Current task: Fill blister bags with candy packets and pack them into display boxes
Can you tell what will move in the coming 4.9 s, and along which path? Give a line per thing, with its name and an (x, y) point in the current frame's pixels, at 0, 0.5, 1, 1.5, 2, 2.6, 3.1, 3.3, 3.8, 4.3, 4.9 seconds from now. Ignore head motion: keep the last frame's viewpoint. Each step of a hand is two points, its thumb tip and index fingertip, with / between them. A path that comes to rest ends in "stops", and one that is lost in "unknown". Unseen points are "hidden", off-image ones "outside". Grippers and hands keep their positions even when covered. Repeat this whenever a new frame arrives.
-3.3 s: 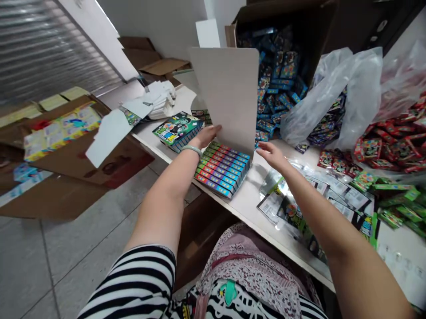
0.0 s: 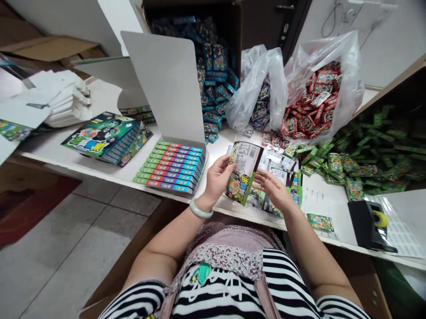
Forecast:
clear blister bag with green printed card: (242, 172) (255, 179) (258, 190) (255, 190) (258, 190) (258, 192) (255, 192) (258, 193) (258, 194) (261, 192) (263, 194)
left hand: (237, 165)/(235, 157) (247, 188)/(248, 184) (250, 179)/(247, 160) (250, 181)/(250, 165) (251, 170)/(250, 166) (256, 171)/(253, 175) (255, 177)/(253, 176) (257, 178)/(256, 177) (253, 176)/(248, 174) (254, 173)/(250, 171) (259, 175)/(255, 176)
right hand: (258, 180)/(254, 174) (263, 183)/(264, 186) (267, 180)/(273, 167) (266, 183)/(267, 170) (268, 173)/(268, 170) (265, 173)/(268, 177) (267, 181)/(265, 180) (269, 182)/(268, 181) (296, 185)/(293, 179) (323, 197)/(321, 193) (318, 184)/(319, 186)

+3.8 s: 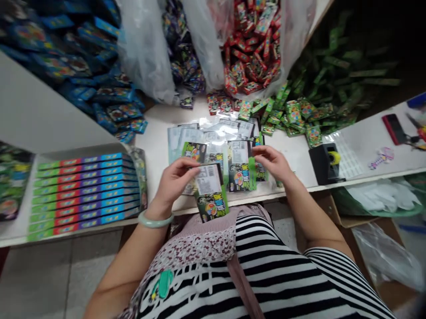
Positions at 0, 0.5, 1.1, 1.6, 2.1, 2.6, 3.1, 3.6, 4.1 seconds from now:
clear blister bag with green printed card: (211, 191) (215, 186) (218, 189) (211, 191) (214, 191) (208, 163) (213, 158) (219, 158) (212, 158)
green candy packet: hidden hidden hidden hidden hidden (297, 108) (264, 130) (247, 144) (236, 155)
left hand: (202, 168)/(198, 166) (205, 162)/(200, 160) (210, 163)/(206, 165) (204, 164)/(204, 167) (214, 169)/(211, 161) (172, 149)/(169, 144) (196, 168)/(181, 148) (210, 175)/(211, 149) (206, 174)/(201, 143)
right hand: (257, 157)/(253, 150) (287, 153)/(285, 149) (277, 151)/(279, 150) (206, 162)/(212, 162) (206, 167)/(210, 165) (294, 112)/(301, 110) (269, 132)/(268, 128) (247, 153)/(251, 132) (244, 165)/(229, 146)

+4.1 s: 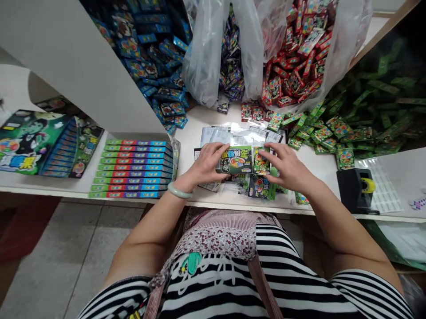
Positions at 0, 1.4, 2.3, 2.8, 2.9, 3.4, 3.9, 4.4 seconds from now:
clear blister bag with green printed card: (237, 160) (233, 160) (224, 151) (225, 157) (225, 159) (231, 166) (234, 167) (229, 157)
red candy packet: hidden hidden (278, 102) (259, 153) (260, 152) (254, 164) (251, 164) hidden
left hand: (228, 174)/(230, 145) (230, 176)/(227, 147) (221, 170)/(212, 142) (222, 175)/(215, 149) (222, 175)/(215, 149) (226, 182)/(226, 151) (227, 183)/(228, 155) (228, 175)/(222, 146)
right hand: (266, 172)/(257, 152) (252, 151)/(246, 141) (274, 98)/(274, 98) (259, 149)/(261, 138) (257, 157)/(260, 140) (258, 174)/(243, 156) (250, 179)/(240, 153) (244, 152)/(239, 144)

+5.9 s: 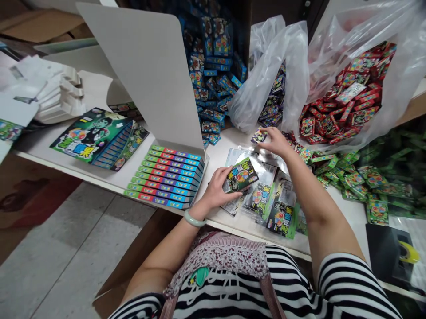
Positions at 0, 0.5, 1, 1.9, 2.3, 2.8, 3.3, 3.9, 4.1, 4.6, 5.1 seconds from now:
clear blister bag with green printed card: (242, 175) (252, 187) (253, 183) (231, 187) (241, 181) (252, 190) (257, 197) (258, 199) (261, 198) (264, 203) (261, 215)
purple candy packet: (259, 136) (277, 187) hidden hidden hidden hidden hidden hidden hidden hidden hidden
blue candy packet: hidden hidden hidden (225, 121) (276, 182) (292, 191) (284, 200) (284, 203) (282, 199) (279, 188) (269, 196)
left hand: (240, 193)/(234, 167) (246, 204)/(248, 173) (249, 203)/(247, 172) (231, 213)/(224, 176) (239, 202)/(234, 172) (245, 207)/(249, 177) (249, 215)/(256, 184) (248, 217)/(257, 186) (252, 217)/(258, 185) (264, 211)/(261, 182) unknown
right hand: (258, 147)/(260, 133) (281, 200)/(272, 190) (274, 193)/(266, 182) (222, 125)/(224, 125) (285, 185)/(278, 182) (281, 202)/(286, 178) (279, 217)/(274, 192) (279, 223)/(271, 186) (274, 222)/(270, 180) (281, 199)/(284, 185) (277, 208)/(286, 196)

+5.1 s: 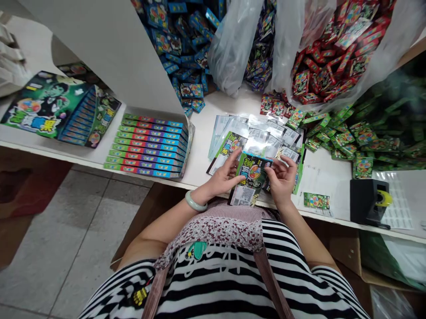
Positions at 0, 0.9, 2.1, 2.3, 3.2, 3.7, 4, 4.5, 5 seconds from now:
clear blister bag with green printed card: (250, 177) (246, 180) (243, 183) (245, 183) (247, 179) (251, 181) stops
blue candy packet: (258, 159) hidden (248, 165) (250, 164) hidden hidden hidden hidden (258, 164)
right hand: (266, 169)/(275, 157) (262, 160)/(255, 158) (257, 170)/(257, 170) (260, 169)/(258, 167) (319, 172)/(318, 171) (325, 167)/(328, 168) (254, 160)/(262, 160) (248, 159)/(256, 157) (257, 158)/(259, 158)

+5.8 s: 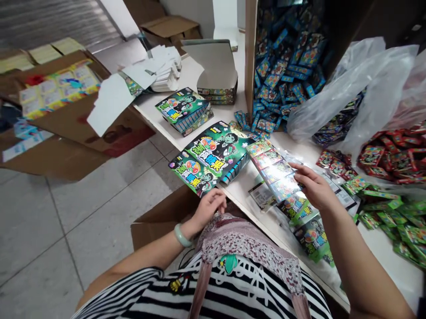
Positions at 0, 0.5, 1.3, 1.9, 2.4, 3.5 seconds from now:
display box with tall white lid: (216, 156) (223, 149) (220, 144) (220, 144) (227, 146) (229, 143)
clear blister bag with green printed card: (277, 176) (266, 174) (235, 126) (234, 123) (233, 136) (239, 135)
green candy packet: (259, 147) (241, 158) (226, 113) (222, 113) hidden (228, 127)
red candy packet: (267, 160) (256, 166) (231, 117) (230, 120) hidden (235, 131)
purple candy packet: (276, 174) (271, 176) (239, 121) (240, 127) hidden (242, 137)
blue candy packet: (285, 188) (285, 186) hidden hidden hidden (250, 143)
left hand: (227, 197)/(229, 199) (216, 137)/(221, 112) (223, 114)/(226, 108) (228, 137)/(231, 138) (229, 135)/(233, 134) (258, 193)/(257, 184)
right hand: (294, 176)/(289, 165) (288, 171)/(279, 163) (249, 130)/(241, 121) (248, 132)/(242, 124) (236, 148)/(236, 141) (287, 189)/(293, 176)

